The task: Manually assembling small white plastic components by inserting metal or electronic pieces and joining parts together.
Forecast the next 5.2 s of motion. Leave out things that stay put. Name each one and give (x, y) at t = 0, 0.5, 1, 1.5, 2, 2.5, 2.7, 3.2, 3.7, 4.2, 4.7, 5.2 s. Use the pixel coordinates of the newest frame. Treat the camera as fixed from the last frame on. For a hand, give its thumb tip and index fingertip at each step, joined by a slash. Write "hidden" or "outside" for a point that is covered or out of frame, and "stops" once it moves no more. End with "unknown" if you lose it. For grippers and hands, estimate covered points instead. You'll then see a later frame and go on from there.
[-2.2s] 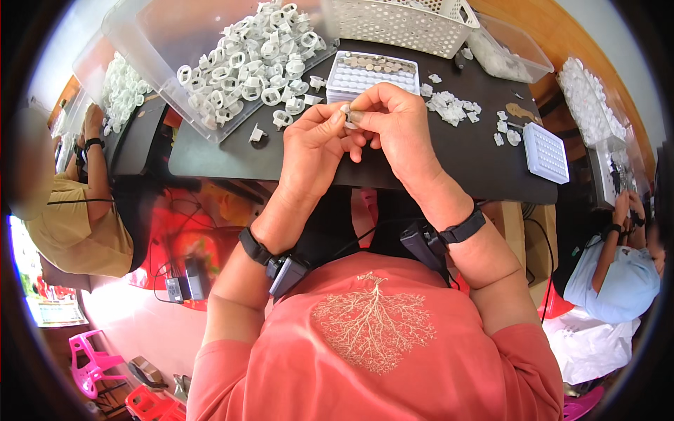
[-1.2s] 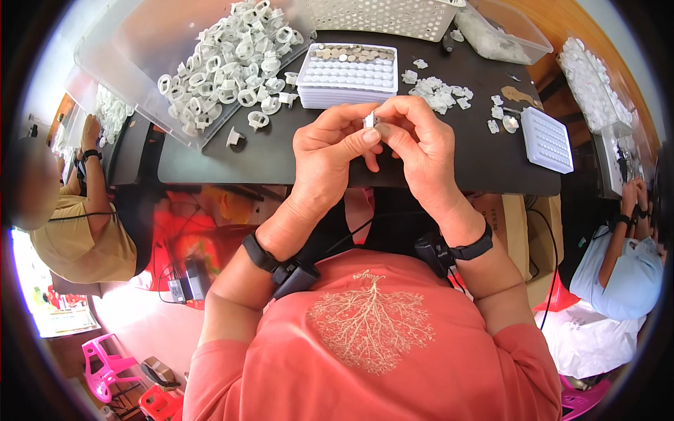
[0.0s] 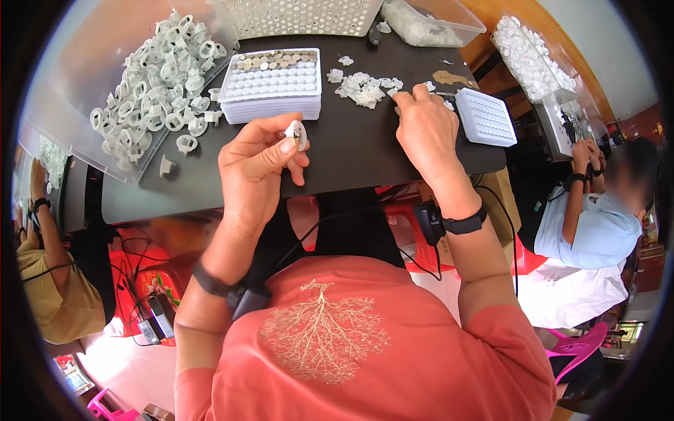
white round plastic housing: (297, 135) (292, 133) (291, 133) (291, 133) (281, 124) (280, 125) (279, 125) (282, 127) (279, 128) (281, 130) (286, 137) (286, 138)
small white plastic cap: (393, 94) (395, 133) (395, 137) (389, 148) (379, 175) (278, 121) (277, 120) (288, 122) (279, 123) (281, 124) (283, 131) (283, 133)
left hand: (291, 136)/(295, 118) (286, 136)/(292, 115) (285, 137)/(290, 116) (285, 136)/(290, 115) (262, 124)/(281, 106) (263, 125)/(281, 111) stops
right hand: (408, 113)/(407, 109) (402, 129)/(403, 124) (402, 138)/(404, 134) (399, 151)/(394, 144) (381, 183)/(387, 179) (285, 117)/(285, 119) (285, 114)/(288, 120) (299, 115)/(294, 112) (290, 117)/(289, 120) (293, 123)/(296, 125) (292, 130)/(294, 128) (285, 132)/(293, 130)

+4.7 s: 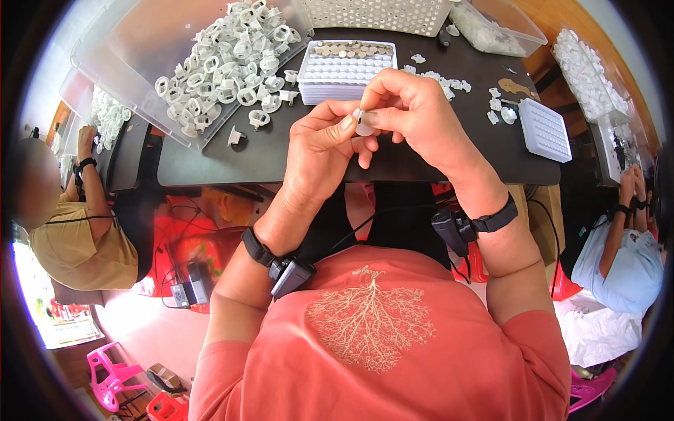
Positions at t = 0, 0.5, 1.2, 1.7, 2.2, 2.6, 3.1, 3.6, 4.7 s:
white round plastic housing: (363, 123) (363, 125) outside hidden hidden hidden hidden hidden hidden
white round plastic housing: (235, 137) (235, 137) (235, 137) (234, 137) (314, 127) (361, 122) (371, 128) (373, 123) (370, 116)
left hand: (348, 115)/(363, 109) (349, 115)/(364, 113) (305, 110)/(317, 91) (242, 141)/(231, 132) (324, 144)/(312, 140) (333, 117)/(342, 100) (347, 116)/(365, 118) (352, 114)/(371, 116) (357, 118)/(371, 106)
right hand: (370, 117)/(373, 116) (364, 119)/(372, 118) (389, 1)/outside (358, 48)/(356, 46) (321, 125)/(322, 124) (381, 110)/(372, 95) (380, 114)/(366, 91) (378, 102)/(370, 80) (395, 54)/(398, 53)

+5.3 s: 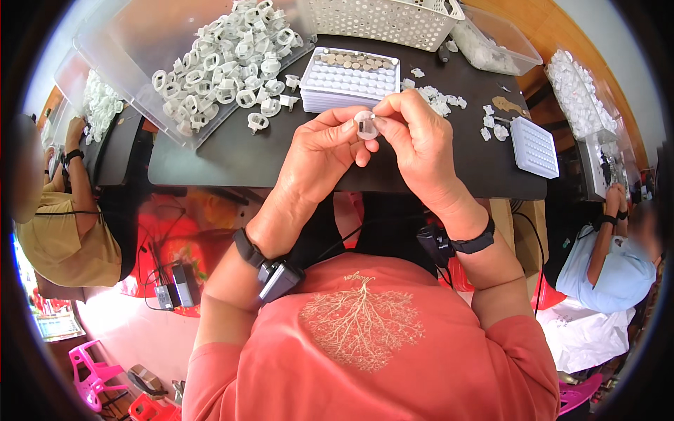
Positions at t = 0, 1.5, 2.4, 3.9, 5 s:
white round plastic housing: (366, 125) (368, 132) (369, 136) (367, 130) (351, 126)
small metal button cell: (373, 116) (366, 139) stops
left hand: (349, 119)/(368, 113) (355, 127)/(365, 121) (356, 130)/(365, 125) (350, 123)/(363, 117) (353, 131)/(350, 121)
right hand: (383, 117)/(386, 114) (373, 146)/(380, 142) (382, 136)/(385, 135) (380, 132)/(385, 132) (381, 154)/(386, 148)

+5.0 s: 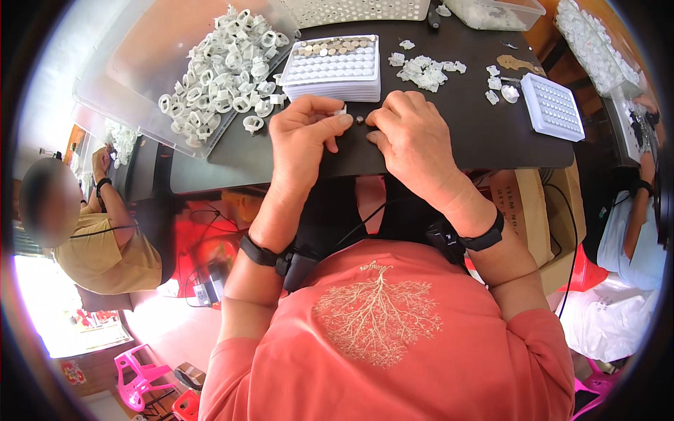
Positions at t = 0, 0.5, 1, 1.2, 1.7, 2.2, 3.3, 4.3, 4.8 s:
white round plastic housing: (341, 112) (324, 112) (318, 109) (322, 109) (332, 111) (319, 86) (332, 114) (339, 119) (338, 120)
small metal button cell: (360, 120) (358, 119) (366, 136) (369, 142) (379, 160) hidden (332, 116) (337, 123) (338, 125)
left hand: (343, 117)/(340, 107) (310, 109)/(318, 101) (297, 109)/(315, 97) unknown
right hand: (377, 136)/(380, 128) (371, 122)/(369, 120) (377, 134)/(379, 134) (382, 160)/(384, 156) (385, 164)/(384, 158) (309, 147)/(304, 146) (347, 114)/(345, 110) (352, 119)/(349, 116) (348, 124)/(351, 122)

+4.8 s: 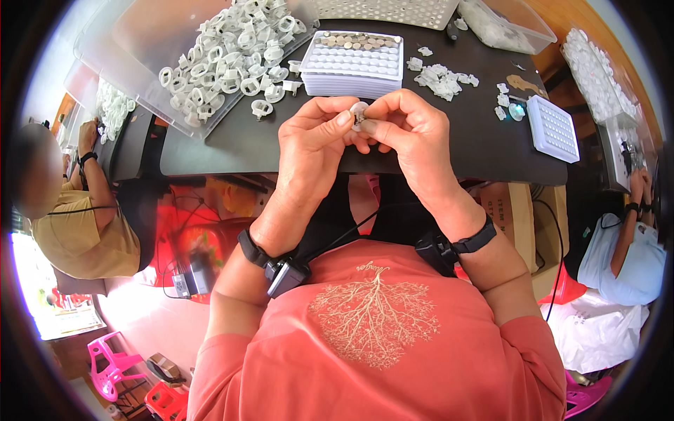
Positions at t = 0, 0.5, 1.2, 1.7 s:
right hand: (368, 120)/(372, 118) (361, 119)/(366, 117) (373, 133)/(370, 127) (377, 121)/(377, 120)

